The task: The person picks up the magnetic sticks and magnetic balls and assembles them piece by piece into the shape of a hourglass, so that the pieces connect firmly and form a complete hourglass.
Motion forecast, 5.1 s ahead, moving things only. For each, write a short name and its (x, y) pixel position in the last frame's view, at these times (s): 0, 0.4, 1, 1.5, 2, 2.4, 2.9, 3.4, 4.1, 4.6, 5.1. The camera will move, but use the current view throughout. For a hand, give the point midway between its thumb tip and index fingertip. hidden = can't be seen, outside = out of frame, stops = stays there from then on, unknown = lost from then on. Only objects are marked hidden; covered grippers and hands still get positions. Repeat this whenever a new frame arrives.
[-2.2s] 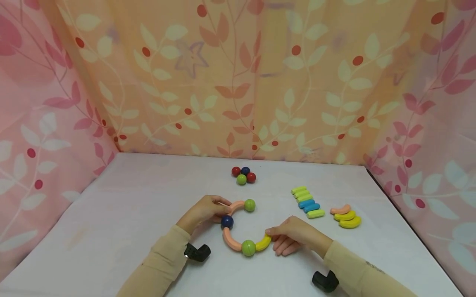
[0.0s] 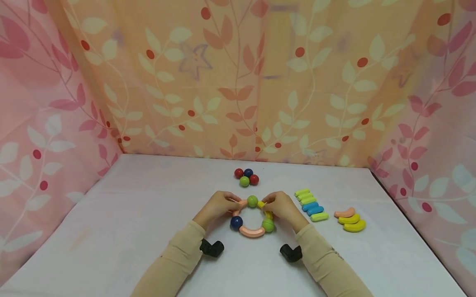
light green magnetic stick: (302, 192) (302, 192) (302, 192) (302, 192) (302, 192) (301, 193) (299, 192) (296, 188) (259, 198) (246, 206) (243, 207)
right hand: (262, 208) (267, 209) (276, 194) (304, 183) (303, 188) (301, 190) (297, 191) (294, 189) (259, 200) (246, 207) (243, 208)

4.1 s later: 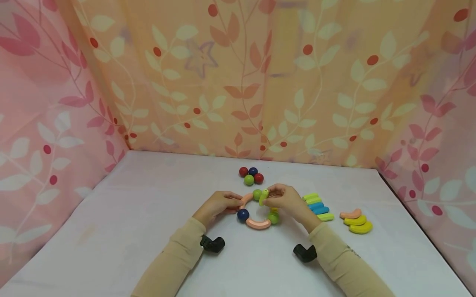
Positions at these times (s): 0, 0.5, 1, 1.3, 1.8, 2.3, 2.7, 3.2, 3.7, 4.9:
light green magnetic stick: (263, 197) (250, 205) stops
light green magnetic stick: (310, 196) (310, 196) (310, 196) (310, 196) (310, 196) (310, 196) (310, 196) (310, 197) (308, 196) (299, 194)
right hand: (264, 199) (250, 206) (247, 207) (260, 199) (287, 189) (303, 188) (313, 190) (313, 193) (311, 193) (297, 194)

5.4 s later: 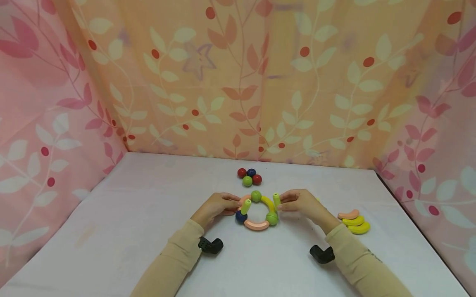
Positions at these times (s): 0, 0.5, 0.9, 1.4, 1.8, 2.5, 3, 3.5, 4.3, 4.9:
light green magnetic stick: (246, 206) (246, 206) (246, 206) (246, 206) (246, 207) (245, 207) (243, 200) (243, 198) (248, 194) (248, 194)
light green magnetic stick: (277, 202) (270, 205) (268, 206) (269, 206) (269, 207) (268, 212) (262, 213) (260, 212) (257, 210) (257, 210)
left hand: (241, 204) (241, 204) (241, 204) (241, 204) (238, 207) (236, 212) (238, 205) (238, 205) (241, 207) (242, 203)
right hand: (276, 204) (269, 207) (267, 209) (268, 210) (273, 206) (272, 212) (273, 215) (269, 203) (308, 193) (307, 200)

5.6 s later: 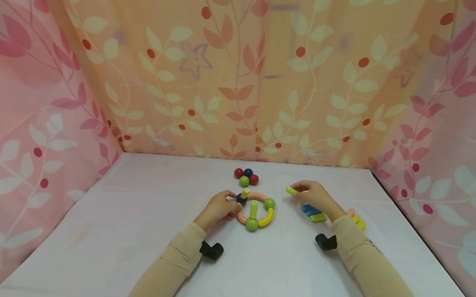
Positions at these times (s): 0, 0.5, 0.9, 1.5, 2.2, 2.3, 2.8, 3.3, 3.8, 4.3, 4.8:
light green magnetic stick: (293, 191) (271, 194) (268, 197) (269, 197) (267, 197) (266, 197) (262, 198) stops
left hand: (239, 204) (238, 208) (238, 208) (237, 203) (246, 196) (246, 196) (248, 201) (250, 202) (252, 204) (253, 204) (249, 202)
right hand: (291, 193) (271, 194) (268, 197) (271, 202) (267, 199) (267, 200) (262, 201) (258, 204) stops

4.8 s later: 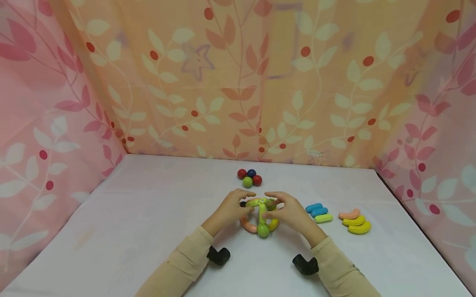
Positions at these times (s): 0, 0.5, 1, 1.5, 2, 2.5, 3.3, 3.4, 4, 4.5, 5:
light green magnetic stick: (263, 214) (264, 213) (264, 213) (263, 213) (265, 209) (265, 209) (266, 210) (266, 210) (266, 209) (268, 208) (270, 206)
green magnetic ball: (247, 182) (247, 182) (247, 182) (248, 182) (244, 186) (254, 188) (262, 195) stops
left hand: (253, 203) (244, 212) (243, 181) (249, 182) (244, 186) (255, 188) (261, 195) (258, 197) (250, 207) stops
right hand: (263, 205) (269, 208) (272, 220) (268, 221) (270, 217) (270, 215) (270, 215) (270, 215) (270, 215) (273, 213) (276, 212)

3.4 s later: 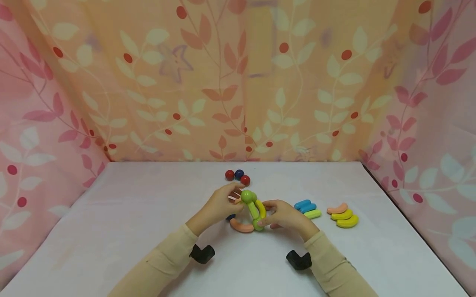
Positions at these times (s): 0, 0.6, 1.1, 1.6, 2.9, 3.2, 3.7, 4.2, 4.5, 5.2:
blue magnetic stick: (303, 204) (303, 204) (303, 204) (303, 204) (303, 204) (303, 204) (302, 205) (300, 203) (297, 201) (268, 175)
left hand: (245, 199) (237, 209) stops
right hand: (258, 216) (258, 215) (261, 214) (264, 212) (304, 198) (304, 201) (302, 202) (300, 203) (296, 202) (267, 174)

